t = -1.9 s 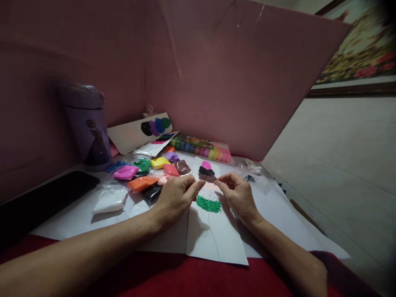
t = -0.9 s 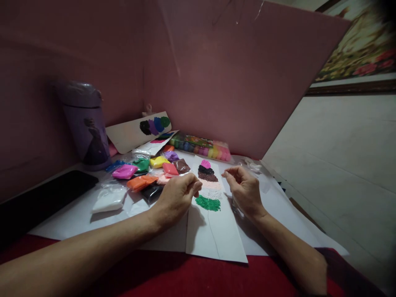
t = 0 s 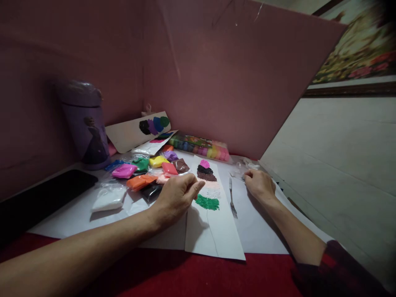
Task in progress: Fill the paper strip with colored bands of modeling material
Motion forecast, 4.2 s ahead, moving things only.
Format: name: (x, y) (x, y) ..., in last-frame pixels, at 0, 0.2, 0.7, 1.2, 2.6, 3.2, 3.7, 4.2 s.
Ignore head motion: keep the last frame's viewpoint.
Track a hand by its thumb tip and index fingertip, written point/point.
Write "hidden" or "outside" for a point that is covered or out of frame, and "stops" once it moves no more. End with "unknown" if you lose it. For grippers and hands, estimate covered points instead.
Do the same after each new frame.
small lump of orange modeling clay: hidden (195, 199) hidden hidden (212, 188) (207, 201) hidden hidden
left hand: (204, 182)/(196, 197) (204, 181)/(195, 199) (202, 188)/(199, 194) (208, 199)/(199, 202) (207, 184)/(199, 193) (206, 195)/(207, 201) (206, 194)/(207, 200) (205, 197)/(199, 199)
right hand: (247, 176)/(243, 177) (244, 172)/(241, 173) (222, 173)/(216, 174) (209, 181)/(206, 190) (204, 187)/(205, 189) (205, 186)/(205, 186) (206, 186)/(203, 187) (204, 189)/(207, 195)

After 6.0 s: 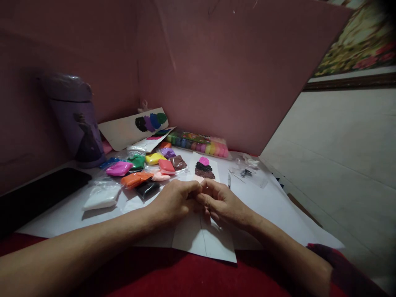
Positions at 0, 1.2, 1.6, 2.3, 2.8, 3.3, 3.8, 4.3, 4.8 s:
left hand: (203, 202)/(200, 207) (196, 202)/(197, 209) stops

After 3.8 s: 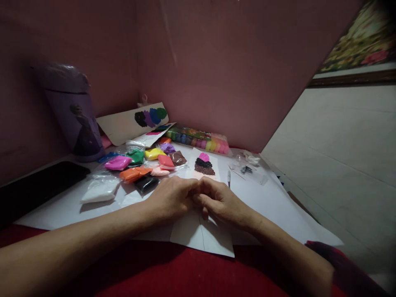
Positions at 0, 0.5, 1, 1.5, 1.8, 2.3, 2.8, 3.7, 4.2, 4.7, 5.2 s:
left hand: (193, 199)/(195, 203) (194, 199)/(198, 203) (194, 199)/(196, 203) (194, 200)/(196, 204) (194, 199)/(195, 204) (194, 198)/(196, 203) (194, 198)/(196, 203) (194, 199)/(196, 203) (195, 192)/(191, 196) (194, 189)/(194, 192) (190, 186)/(194, 184)
right hand: (194, 197)/(195, 198) (195, 197)/(195, 198) (195, 197)/(196, 198) (194, 197)/(198, 199) (195, 198)/(199, 199) (195, 197)/(197, 199) (195, 197)/(198, 199) (196, 197)/(197, 199) (192, 193)/(195, 191) (195, 189)/(196, 186) (195, 184)/(195, 186)

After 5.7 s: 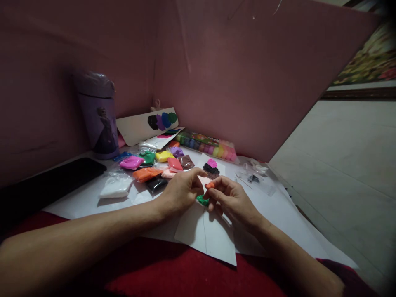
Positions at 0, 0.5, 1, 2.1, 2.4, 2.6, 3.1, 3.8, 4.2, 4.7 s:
left hand: (201, 189)/(208, 181) (210, 191)/(207, 192) (213, 189)/(211, 192) (211, 188)/(213, 186) (211, 186)/(207, 191) (212, 184)/(209, 188) (209, 185)/(209, 187) (211, 189)/(209, 188) (213, 189)/(210, 188) (217, 192)/(212, 189)

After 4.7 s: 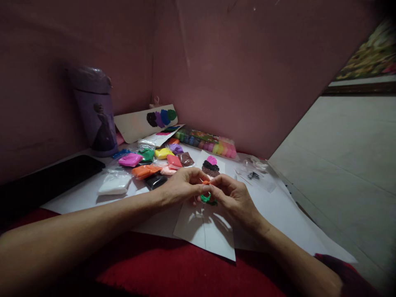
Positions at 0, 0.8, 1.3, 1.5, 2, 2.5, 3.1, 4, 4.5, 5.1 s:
small lump of orange modeling clay: (206, 183) (205, 187) (204, 190) (205, 191) (201, 194) (201, 195) hidden hidden hidden hidden
left hand: (215, 188)/(211, 186) (211, 178)/(206, 186) (211, 182)/(206, 191) (212, 181)/(207, 191) (211, 180)/(204, 194) (211, 181)/(203, 196) (210, 183)/(201, 195) (209, 189)/(202, 199) (209, 189)/(201, 199) (208, 183)/(204, 190)
right hand: (208, 187)/(209, 192) (211, 191)/(205, 183) (211, 192)/(206, 191) (211, 192)/(207, 195) (207, 197)/(203, 193) (205, 197)/(199, 193) (205, 197)/(198, 198) (206, 202)/(198, 203) (206, 203)/(199, 204) (207, 197)/(200, 197)

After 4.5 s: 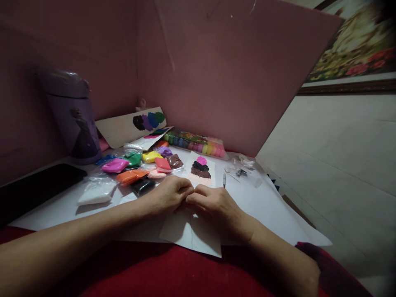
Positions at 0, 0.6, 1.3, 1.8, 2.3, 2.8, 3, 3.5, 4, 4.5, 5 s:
left hand: (195, 190)/(188, 201) (194, 185)/(191, 192) (194, 177)/(192, 181) (199, 183)/(198, 189) (193, 178)/(191, 185) (197, 191)/(190, 184) (198, 189)/(198, 182) (196, 188)/(191, 179) (199, 185)/(194, 186) (195, 179)/(191, 181) (195, 173)/(193, 182)
right hand: (194, 204)/(187, 206) (193, 199)/(187, 199) (194, 190)/(194, 193) (196, 189)/(199, 189) (196, 188)/(200, 190) (197, 186)/(198, 189) (197, 187)/(199, 190) (198, 186)/(200, 189) (199, 183)/(203, 185) (197, 187)/(196, 187) (193, 194)/(191, 197)

